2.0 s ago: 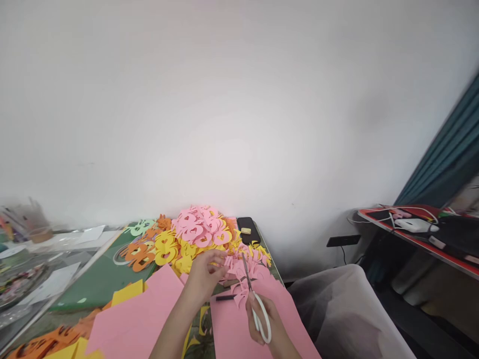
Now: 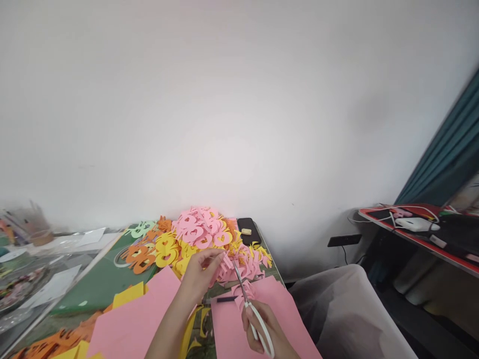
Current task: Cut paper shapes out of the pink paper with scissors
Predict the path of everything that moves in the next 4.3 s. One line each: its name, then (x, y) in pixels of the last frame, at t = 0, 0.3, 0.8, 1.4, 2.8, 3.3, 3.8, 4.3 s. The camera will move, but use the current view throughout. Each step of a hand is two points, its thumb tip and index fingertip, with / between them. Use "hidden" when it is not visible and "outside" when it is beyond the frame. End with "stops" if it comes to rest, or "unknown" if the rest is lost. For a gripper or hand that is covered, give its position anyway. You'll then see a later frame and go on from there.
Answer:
folded pink paper cutout: (222, 266) (224, 268) (227, 267) (227, 268) (224, 269) (225, 269) (230, 268) (218, 284)
left hand: (227, 254)/(229, 255) (229, 256)/(231, 253) (230, 258)/(233, 255) (230, 259)/(233, 256) (228, 257)/(229, 259) (230, 257)/(230, 259) (235, 262)/(233, 254) (230, 262)/(226, 272)

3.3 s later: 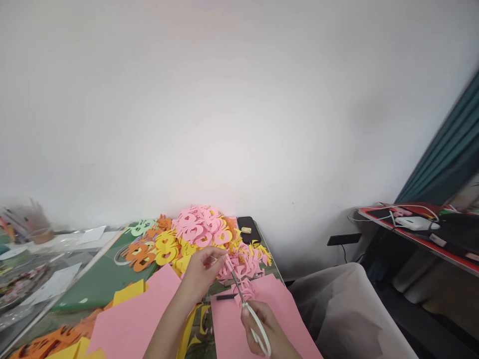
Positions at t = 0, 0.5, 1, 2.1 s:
folded pink paper cutout: (225, 267) (230, 267) (218, 283) (213, 299)
left hand: (229, 256)/(229, 258) (235, 261)/(233, 253) (230, 261)/(226, 271) (236, 268)/(227, 282)

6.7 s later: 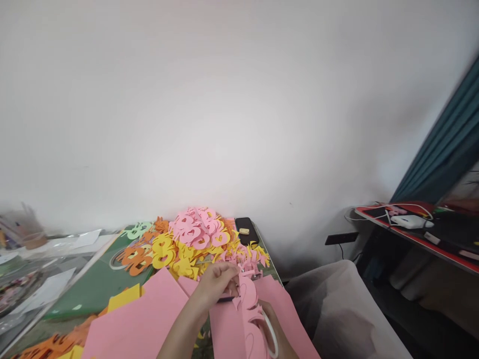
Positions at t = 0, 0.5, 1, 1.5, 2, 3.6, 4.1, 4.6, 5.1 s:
white-handled scissors: hidden hidden (261, 319) (250, 308) (266, 294) (247, 306) stops
folded pink paper cutout: (250, 309) (257, 308) (248, 312) (226, 315) (237, 301) (238, 263) (239, 263) (239, 265) (239, 267)
left hand: (242, 267)/(238, 283) (245, 265)/(240, 283) (241, 266)/(238, 280) (234, 271)/(226, 283) (231, 259)/(226, 270) (225, 255)/(224, 258) stops

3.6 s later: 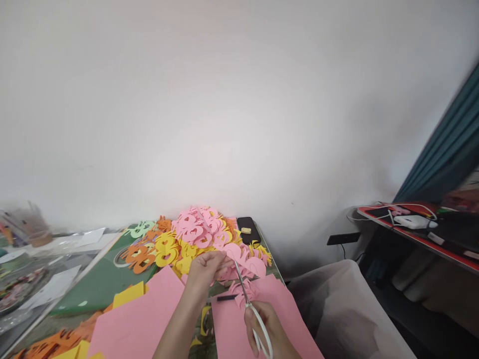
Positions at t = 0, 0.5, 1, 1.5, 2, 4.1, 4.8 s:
folded pink paper cutout: (241, 261) (241, 261) (242, 263) (241, 265) (247, 273) (246, 275) (246, 279)
left hand: (228, 253)/(227, 257) (228, 253)/(226, 259) (230, 255)/(227, 261) (228, 254)/(226, 259) (233, 257)/(229, 263) (239, 266)/(233, 274) (239, 265)/(234, 272)
right hand: (247, 310)/(249, 328) (240, 310)/(236, 321) (247, 309)/(245, 330) (246, 310)/(246, 335) (248, 306)/(250, 328) (245, 302)/(239, 293) (245, 309)/(245, 327)

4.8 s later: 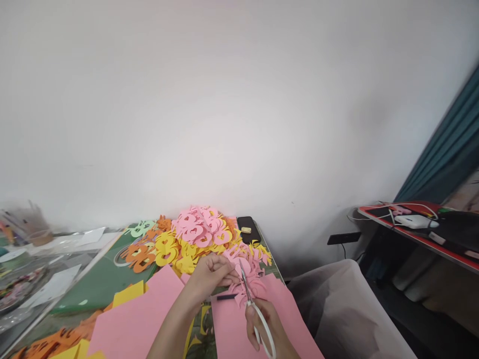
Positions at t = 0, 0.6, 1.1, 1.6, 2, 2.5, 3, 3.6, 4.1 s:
folded pink paper cutout: (245, 277) (246, 275) (245, 272) (245, 264) (244, 267) (243, 268) (236, 271) stops
left hand: (239, 263)/(233, 270) (249, 266)/(244, 276) (247, 268)/(241, 276) (244, 268)/(239, 277) (241, 266)/(237, 275) (242, 269)/(238, 279) (238, 264)/(234, 274) (234, 257)/(230, 264) (236, 261)/(232, 273)
right hand: (245, 307)/(244, 325) (251, 301)/(249, 319) (253, 303)/(244, 324) (252, 305)/(246, 325) (251, 306)/(247, 325) (252, 305)/(252, 328) (252, 303)/(249, 330) (248, 306)/(251, 333) (248, 304)/(253, 325)

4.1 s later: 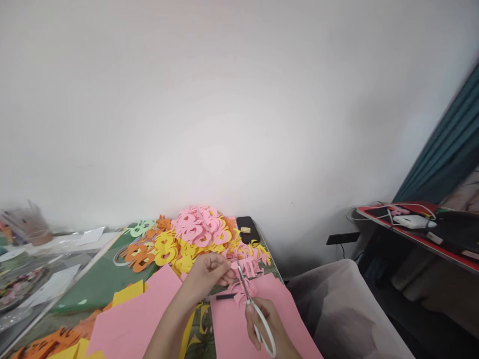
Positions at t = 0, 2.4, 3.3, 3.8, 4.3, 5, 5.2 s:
folded pink paper cutout: (234, 271) (225, 253) stops
left hand: (236, 262)/(232, 273) (231, 254)/(216, 261) (237, 259)/(212, 262) (236, 262)/(211, 263) stops

